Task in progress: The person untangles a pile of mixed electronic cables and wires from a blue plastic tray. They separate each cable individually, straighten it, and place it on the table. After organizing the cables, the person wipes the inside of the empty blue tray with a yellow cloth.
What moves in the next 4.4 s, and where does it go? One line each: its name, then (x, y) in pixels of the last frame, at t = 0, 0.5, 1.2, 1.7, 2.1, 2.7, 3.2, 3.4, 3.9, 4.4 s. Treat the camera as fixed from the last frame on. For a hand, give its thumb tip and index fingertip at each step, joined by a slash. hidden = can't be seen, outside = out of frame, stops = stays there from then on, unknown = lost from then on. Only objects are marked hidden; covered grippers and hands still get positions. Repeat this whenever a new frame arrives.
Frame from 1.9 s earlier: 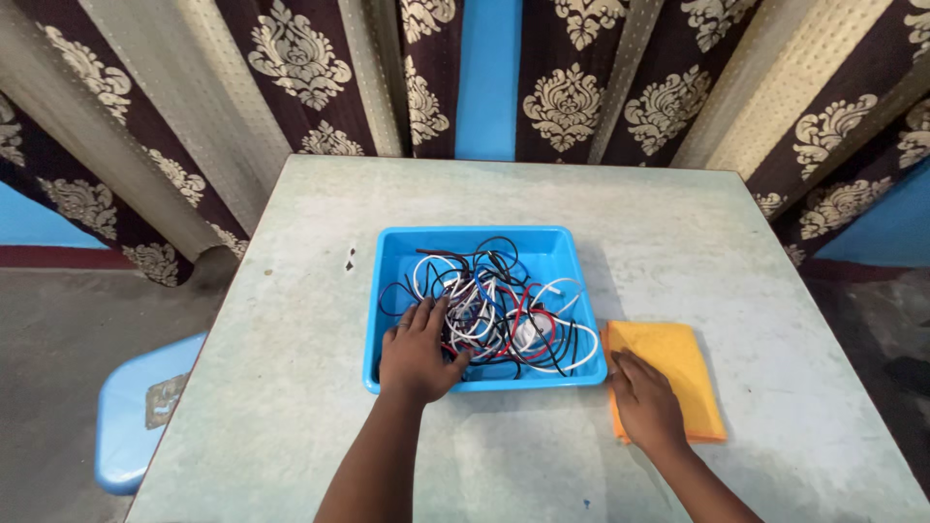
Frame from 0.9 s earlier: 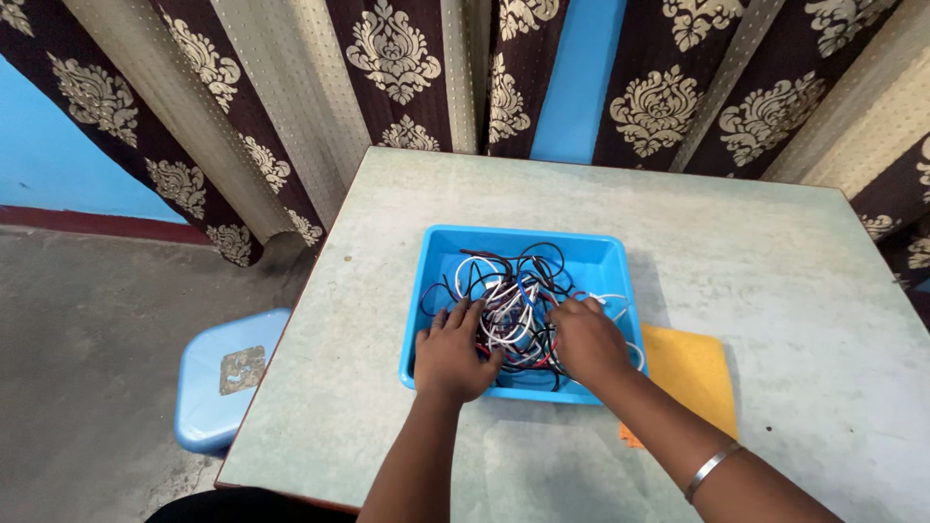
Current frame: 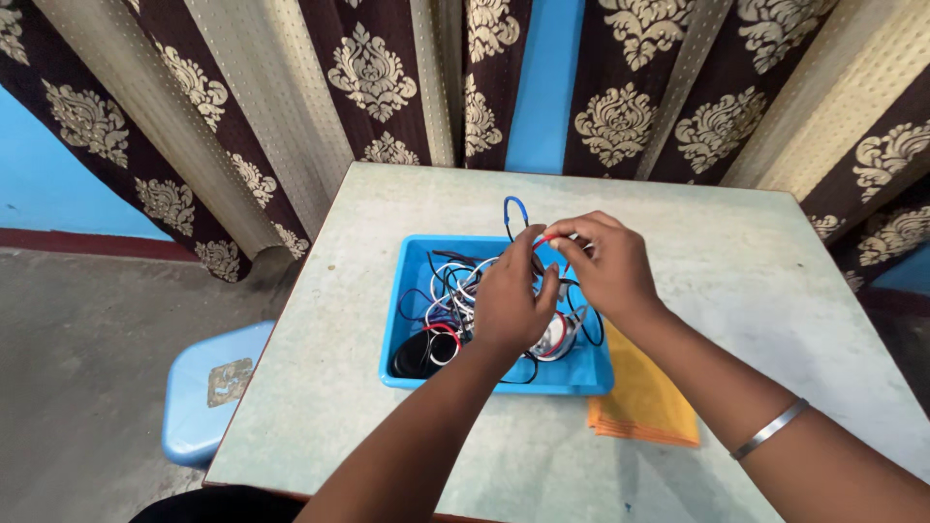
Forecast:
red cable: (543, 247) (577, 174) (550, 82) (617, 97) (521, 204) (603, 138) (622, 167) (559, 231) (586, 246) (667, 219)
left hand: (558, 269)/(540, 225) (511, 285)/(507, 273) (584, 112)/(569, 94) (516, 253)/(516, 252) (549, 191)/(540, 190) (572, 203)/(566, 182) (503, 241)/(504, 260) (505, 201)/(523, 211) (541, 237)/(557, 244) (559, 253)/(564, 260)
right hand: (557, 243)/(551, 235) (596, 170)/(595, 161) (552, 182)/(544, 188) (640, 135)/(639, 138) (548, 235)/(541, 231) (603, 128)/(583, 149) (639, 125)/(632, 134) (579, 229)/(569, 219) (599, 236)/(589, 234) (666, 207)/(667, 196)

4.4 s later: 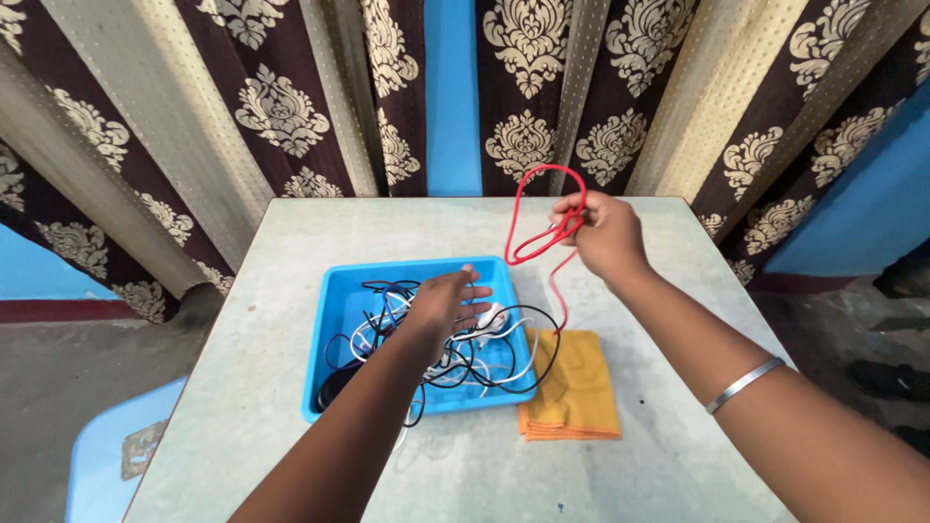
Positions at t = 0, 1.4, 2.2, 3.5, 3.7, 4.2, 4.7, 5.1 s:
red cable: (549, 230) (589, 258) stops
left hand: (468, 271)/(478, 277) (449, 350)/(499, 324) (435, 350)/(418, 285) (434, 350)/(419, 290) (434, 351)/(418, 289) (430, 325)/(406, 279) (391, 262)/(363, 214) (349, 224)/(316, 176)
right hand: (557, 219)/(557, 210) (569, 284)/(564, 264) (568, 354)/(565, 300) (477, 342)/(485, 296) (476, 342)/(488, 298) (494, 324)/(511, 275) (511, 260)/(523, 201) (440, 219)/(455, 155)

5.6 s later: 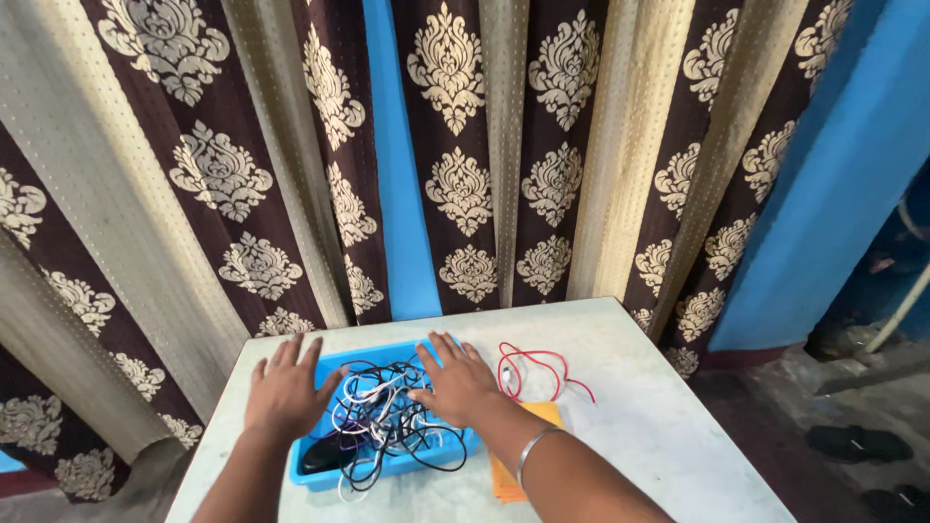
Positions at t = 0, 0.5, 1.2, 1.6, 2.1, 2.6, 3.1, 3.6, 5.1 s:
white charger with cable: (448, 394) (448, 394) (448, 394) (448, 394) (448, 394) (448, 394) (448, 394) (444, 391) (370, 305)
left hand: (344, 370)/(315, 335) (336, 365)/(302, 330) (359, 347)/(325, 305) (418, 320)/(382, 271) (404, 320)/(374, 278) (425, 281)/(419, 244) (372, 377)/(371, 335) (382, 376)/(391, 342) (401, 271)/(387, 273)
right hand: (412, 394)/(422, 344) (393, 378)/(405, 317) (446, 274)/(450, 225) (483, 267)/(493, 230) (464, 287)/(466, 256) (490, 318)/(482, 287) (488, 389)/(473, 372) (461, 418)/(448, 409) (406, 268)/(404, 263)

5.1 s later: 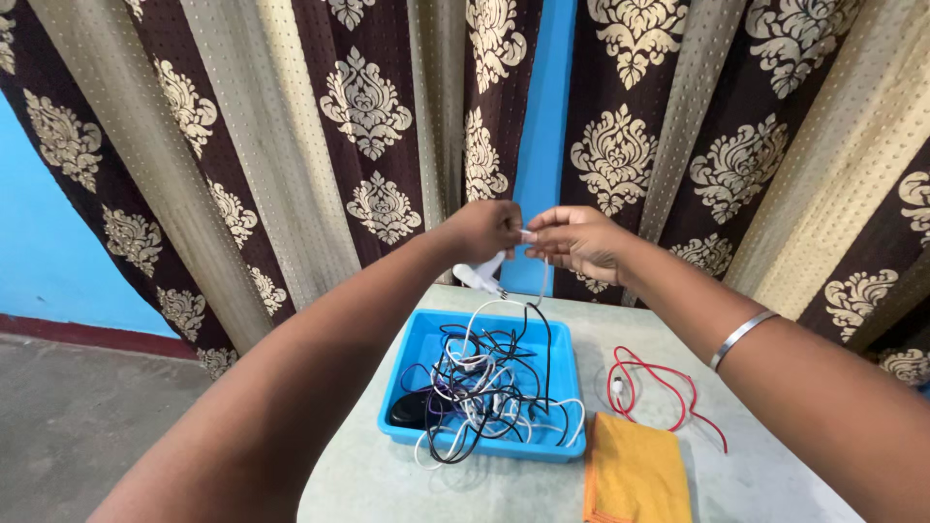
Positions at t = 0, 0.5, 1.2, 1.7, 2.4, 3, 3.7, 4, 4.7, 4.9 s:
white charger with cable: (485, 270) (482, 238) (489, 274) (490, 233) (503, 257) (499, 257) (505, 276) (499, 290) (502, 266) (501, 285)
black cable with blue tape: (511, 370) (511, 370) (511, 370) (518, 338) (516, 376) stops
left hand: (530, 239)/(513, 239) (497, 187)/(491, 196) (524, 228)/(531, 237) (504, 168)/(513, 176) (526, 220)/(520, 236) (511, 222)/(516, 226) (527, 231)/(521, 254) (517, 260)/(524, 273) (519, 219)/(514, 213) (528, 254)/(521, 243)
right hand: (536, 238)/(534, 231) (540, 247)/(531, 250) (524, 215)/(516, 205) (522, 276)/(516, 283) (528, 223)/(521, 218) (523, 236)/(518, 238) (536, 203)/(526, 204) (545, 181)/(533, 185) (545, 218)/(537, 229) (550, 194)/(538, 204)

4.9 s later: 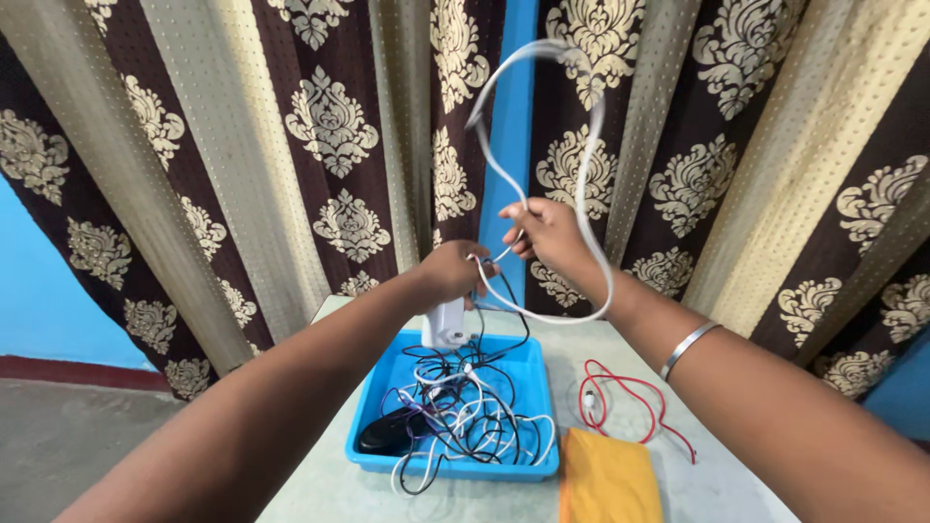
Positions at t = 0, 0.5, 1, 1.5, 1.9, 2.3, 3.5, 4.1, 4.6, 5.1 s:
white charger with cable: (468, 302) (441, 313) (473, 312) (535, 332) (599, 330) (661, 380) (648, 390) stops
black cable with blue tape: (491, 349) (491, 349) (491, 349) (491, 349) (491, 349) (491, 349) (489, 202) (495, 281) (521, 205) (540, 176)
left hand: (495, 270)/(488, 259) (479, 299)/(462, 309) (509, 263)/(508, 275) (533, 303)/(537, 308) (488, 395)/(481, 388) (486, 398)/(509, 388) (474, 203)/(470, 199) (495, 296)/(497, 285) (497, 201)/(497, 212) (510, 174)/(498, 169)
right hand: (515, 210)/(504, 221) (515, 228)/(505, 237) (514, 255)/(512, 280) (559, 279)/(557, 288) (625, 317)/(628, 327) (667, 374)/(671, 375) (517, 208)/(511, 222) (504, 206)/(507, 219) (547, 203)/(566, 198) (562, 173)/(547, 188)

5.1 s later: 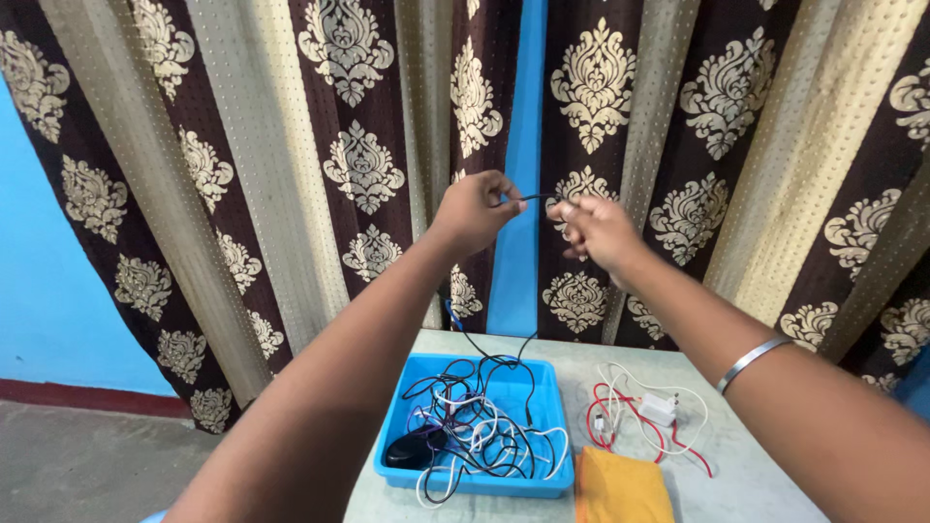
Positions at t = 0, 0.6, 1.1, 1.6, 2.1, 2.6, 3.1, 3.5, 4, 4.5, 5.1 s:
black cable with blue tape: (535, 203) (526, 215) (539, 227) (550, 213) (536, 213) (547, 213) (571, 189) (549, 221) (556, 205) (552, 214) (521, 244)
left hand: (520, 208)/(510, 203) (502, 193)/(493, 215) (534, 180)/(529, 163) (535, 281)/(520, 259) (491, 235)/(488, 251) (516, 176)/(524, 201) (507, 298)/(498, 295) (503, 214)/(506, 218) (506, 208)/(519, 218) (469, 291)/(464, 281) (500, 227)/(510, 235)
right hand: (565, 206)/(553, 219) (552, 248)/(542, 207) (520, 264)/(516, 260) (554, 184)/(539, 208) (544, 227)/(544, 229) (529, 230)/(528, 236) (568, 185)/(559, 192) (539, 246)/(533, 244) (535, 222)/(537, 223) (553, 223)/(556, 218) (524, 264)/(525, 267)

